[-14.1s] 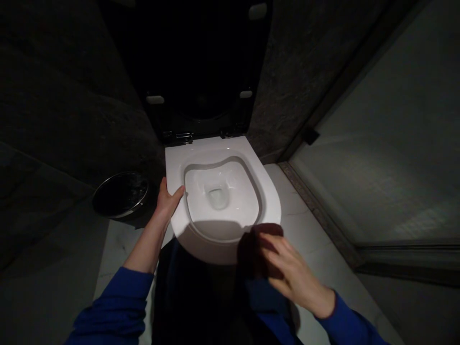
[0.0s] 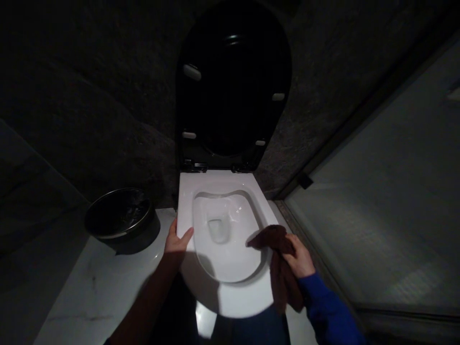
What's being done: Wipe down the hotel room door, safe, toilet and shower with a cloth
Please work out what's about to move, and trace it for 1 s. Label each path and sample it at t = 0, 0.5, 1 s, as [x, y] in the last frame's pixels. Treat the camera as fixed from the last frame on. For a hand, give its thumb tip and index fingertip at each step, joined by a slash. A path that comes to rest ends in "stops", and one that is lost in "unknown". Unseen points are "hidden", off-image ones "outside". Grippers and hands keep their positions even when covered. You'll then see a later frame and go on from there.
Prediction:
dark brown cleaning cloth: [279, 257] [266, 211] [272, 219]
right hand: [283, 248]/[280, 238] [268, 200]/[267, 195] [263, 206]/[266, 202]

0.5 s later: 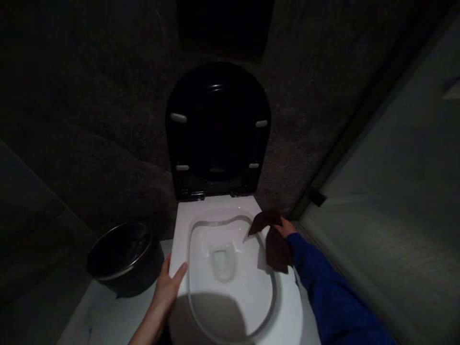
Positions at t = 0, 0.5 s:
dark brown cleaning cloth: [274, 238] [281, 248]
right hand: [275, 224]/[273, 219] [269, 233]/[273, 226]

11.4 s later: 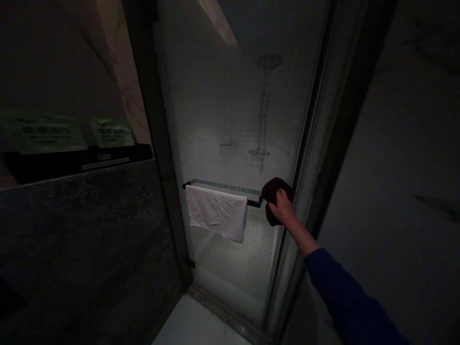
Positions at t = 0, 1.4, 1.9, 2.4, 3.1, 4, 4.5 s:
dark brown cleaning cloth: [276, 196] [194, 180] [169, 188] [282, 164] [212, 132] [259, 110] [204, 147]
glass shower door with towel bar: [236, 153] [236, 153] [236, 153] [233, 145] [242, 143] [230, 142] [218, 137]
right hand: [270, 204]/[272, 193] [192, 175]/[194, 173] [177, 188]/[175, 187] [271, 162]/[296, 154] [209, 141]/[205, 135] [246, 111]/[256, 101] [208, 149]/[202, 149]

